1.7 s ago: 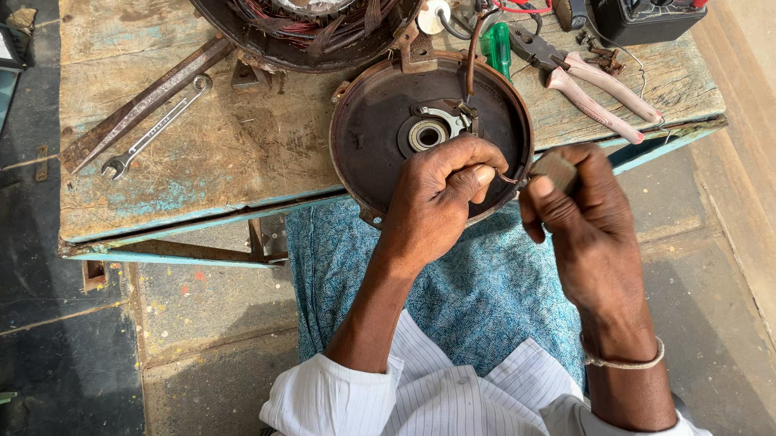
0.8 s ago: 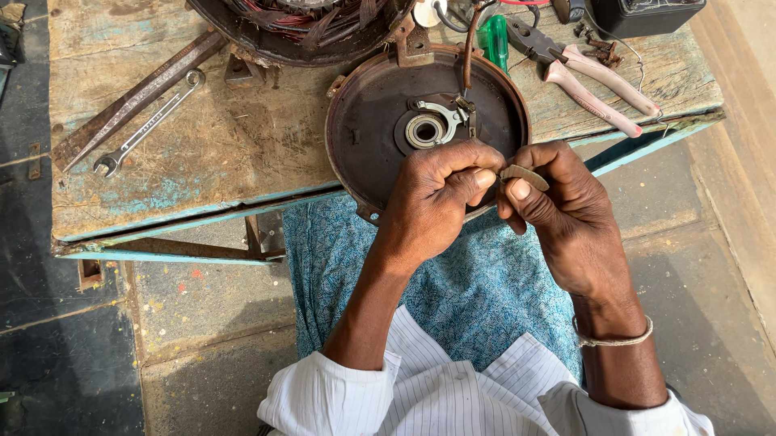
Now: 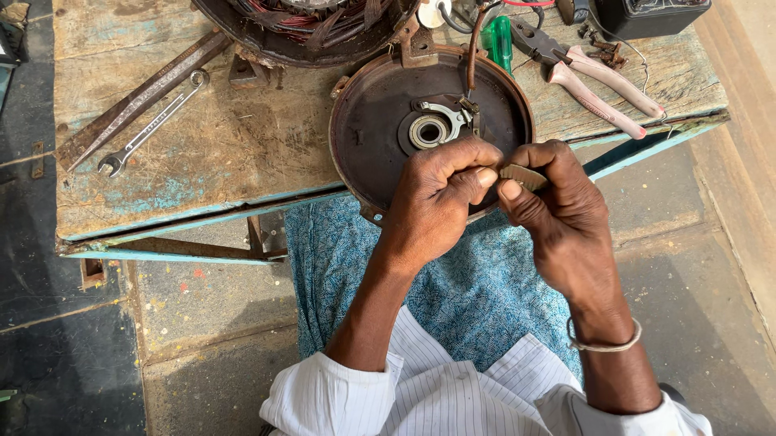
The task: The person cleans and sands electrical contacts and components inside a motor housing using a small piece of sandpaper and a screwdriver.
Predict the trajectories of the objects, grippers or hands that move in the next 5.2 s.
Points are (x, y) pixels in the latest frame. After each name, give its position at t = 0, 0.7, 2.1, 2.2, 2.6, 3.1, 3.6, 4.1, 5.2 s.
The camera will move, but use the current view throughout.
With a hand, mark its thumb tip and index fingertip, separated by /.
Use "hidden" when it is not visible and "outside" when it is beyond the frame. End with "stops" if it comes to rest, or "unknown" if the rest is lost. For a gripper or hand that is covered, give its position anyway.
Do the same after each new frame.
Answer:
small grey sandpaper piece: (524, 176) (519, 168) (528, 186) (534, 182) (531, 167) (528, 208) (516, 165) (518, 169) (512, 174)
left hand: (490, 170)/(503, 171) (493, 167)/(504, 163) (495, 173)/(505, 178) (496, 176)/(506, 181) (497, 171)/(507, 174) (487, 163)/(499, 168) (493, 170)/(500, 144) (493, 170)/(503, 154) (492, 170)/(502, 166)
right hand: (504, 188)/(507, 179) (491, 193)/(512, 168) (516, 199)/(512, 191) (525, 197)/(521, 185) (504, 205)/(527, 158) (513, 223)/(515, 212) (506, 176)/(512, 157) (504, 183)/(512, 164) (489, 180)/(502, 164)

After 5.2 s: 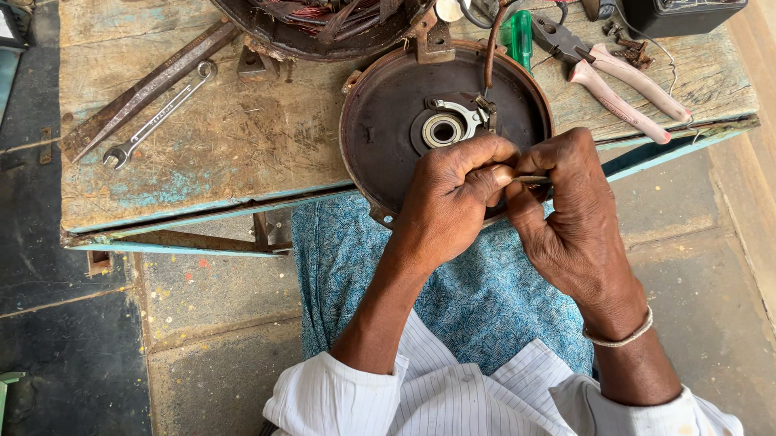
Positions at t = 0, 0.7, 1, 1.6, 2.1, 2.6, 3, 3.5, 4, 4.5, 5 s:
small grey sandpaper piece: (531, 179) (532, 176) (560, 199) (520, 187) (524, 170) (599, 176) (557, 166) (555, 169) (604, 171) (604, 201) (557, 175)
thin black wire with copper tip: (514, 177) (513, 174) (514, 177) (506, 175) (507, 170) (510, 162) (535, 173) (530, 182) (537, 181) (536, 175) (531, 179)
left hand: (509, 173)/(519, 170) (507, 171)/(521, 167) (505, 163)/(514, 170) (500, 166)/(513, 166) (502, 165)/(516, 150) (496, 155)/(508, 151) (515, 172)/(527, 162) (516, 183)/(531, 169) (514, 180)/(529, 163) (509, 176)/(526, 154) (511, 185)/(529, 165)
right hand: (506, 184)/(520, 168) (516, 184)/(523, 164) (547, 208)/(550, 199) (510, 203)/(519, 182) (508, 181)/(518, 161) (581, 187)/(587, 179) (559, 192)/(538, 161) (544, 186)/(536, 183) (589, 190)/(595, 181) (579, 211)/(583, 214) (531, 179)/(550, 165)

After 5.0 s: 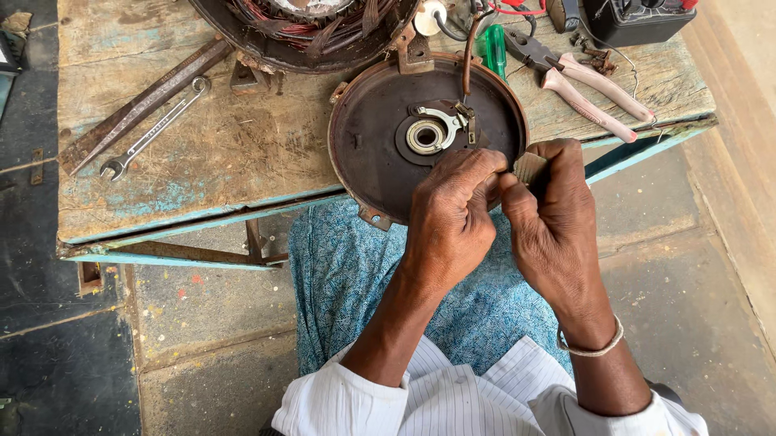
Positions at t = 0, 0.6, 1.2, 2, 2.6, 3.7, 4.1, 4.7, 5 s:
small grey sandpaper piece: (529, 168) (530, 173) (529, 210) (537, 195) (546, 181) (563, 185) (528, 170) (519, 177) (564, 188)
right hand: (506, 173)/(522, 160) (491, 218)/(520, 161) (507, 220)/(521, 208) (511, 201)/(531, 196) (510, 203)/(529, 166) (537, 193)/(565, 176) (523, 191)/(524, 164) (504, 187)/(516, 172) (538, 192)/(563, 181)

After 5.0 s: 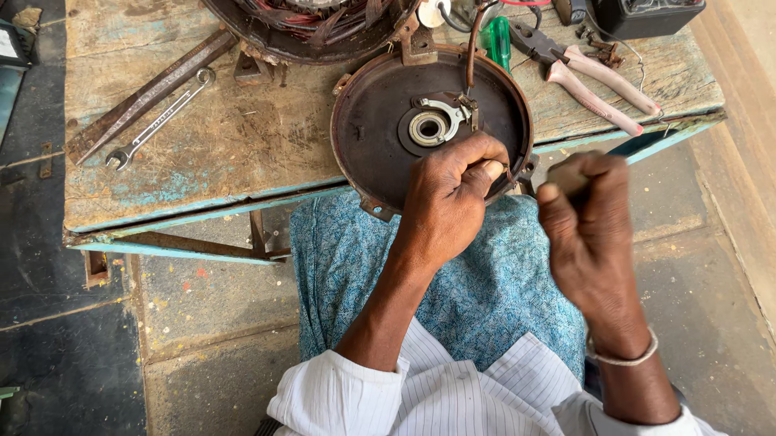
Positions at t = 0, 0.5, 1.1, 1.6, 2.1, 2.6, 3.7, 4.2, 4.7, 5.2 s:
small grey sandpaper piece: (566, 177) (526, 165) (524, 200) (557, 201) (586, 125) (549, 101) (556, 97) (526, 86) (537, 110) (584, 110)
thin black wire with copper tip: (508, 172) (506, 174) (504, 170) (522, 185) (514, 178) (462, 169) stops
brown sleeved lead wire: (470, 61) (470, 61) (470, 61) (470, 61) (470, 61) (470, 61) (510, 66) (500, 93) (509, 112) (502, 94)
left hand: (499, 163)/(505, 163) (496, 164)/(502, 158) (492, 161)/(504, 157) (508, 175)/(513, 174) (499, 160)/(494, 168) (373, 64)/(376, 70) (493, 67)/(501, 62) (484, 95)/(494, 80) (492, 109)/(506, 94) (479, 91)/(494, 79)
right hand: (540, 181)/(566, 170) (502, 198)/(532, 139) (509, 207)/(515, 197) (541, 208)/(548, 199) (577, 154)/(573, 125) (539, 118)/(531, 94) (553, 105)/(540, 92) (496, 100)/(511, 78) (520, 110)/(524, 112) (599, 112)/(582, 87)

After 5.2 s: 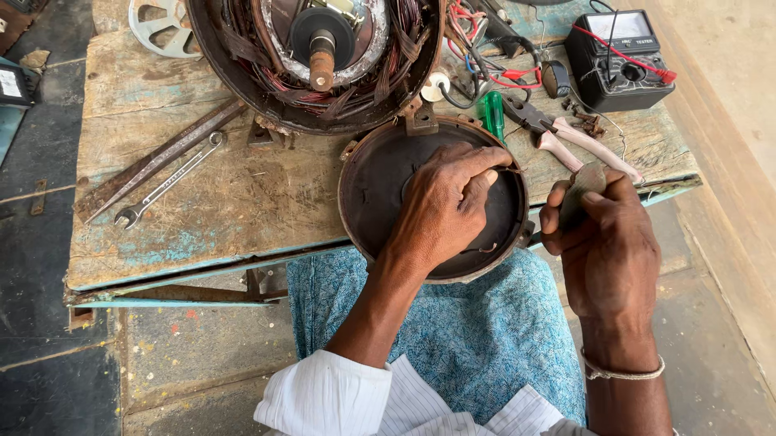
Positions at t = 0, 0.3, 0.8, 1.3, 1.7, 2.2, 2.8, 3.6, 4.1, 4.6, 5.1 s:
small grey sandpaper piece: (583, 191) (577, 188) (555, 182) (538, 182) (501, 171) stops
brown sleeved lead wire: (506, 170) (458, 165) (505, 172) (508, 167) (472, 167) stops
left hand: (486, 170)/(500, 161) (447, 139)/(462, 143) (480, 168)/(489, 159) (500, 170)/(514, 152) (488, 170)/(503, 155) (483, 172)/(498, 154) (484, 175)/(495, 163) (485, 178)/(497, 157) stops
right hand: (597, 195)/(581, 171) (582, 194)/(572, 179) (577, 191)/(551, 164) (517, 209)/(545, 174) (484, 195)/(506, 161) (481, 198)/(502, 162) (487, 191)/(508, 159) (480, 190)/(499, 162) (486, 187)/(508, 155) stops

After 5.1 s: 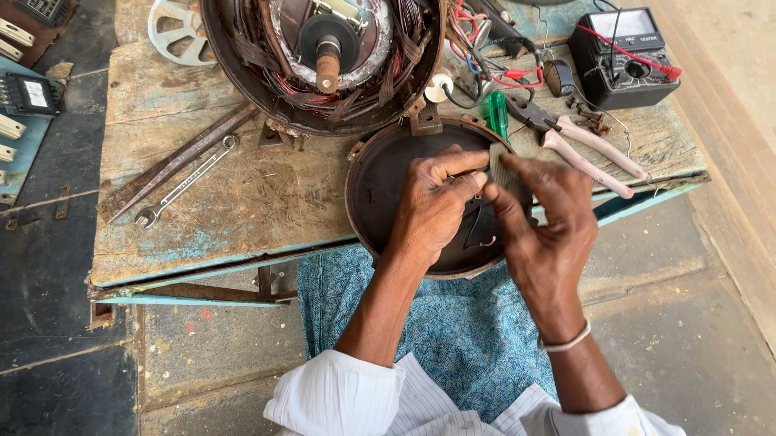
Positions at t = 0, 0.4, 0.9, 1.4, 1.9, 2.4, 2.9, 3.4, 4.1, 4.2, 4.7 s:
small grey sandpaper piece: (504, 168) (506, 166) (505, 167) (504, 178) (560, 168) (524, 169) (558, 203) (534, 186) (551, 193) (541, 188) (521, 195)
brown sleeved lead wire: (470, 172) (472, 171) (470, 171) (472, 174) (495, 172) (504, 183) (501, 178) (503, 190) stops
left hand: (486, 181)/(498, 156) (484, 183)/(500, 159) (483, 180)/(495, 157) (483, 182)/(501, 160) (489, 188)/(508, 162) (495, 186)/(505, 180) (487, 179)/(488, 176) (495, 191)/(497, 185) stops
right hand: (483, 190)/(508, 159) (484, 189)/(509, 155) (484, 188)/(509, 156) (483, 196)/(509, 164) (565, 174)/(559, 158) (519, 194)/(515, 170) (549, 209)/(541, 208) (507, 219)/(523, 179) (519, 218)/(552, 181) (517, 225)/(541, 185) (507, 210)/(523, 196)

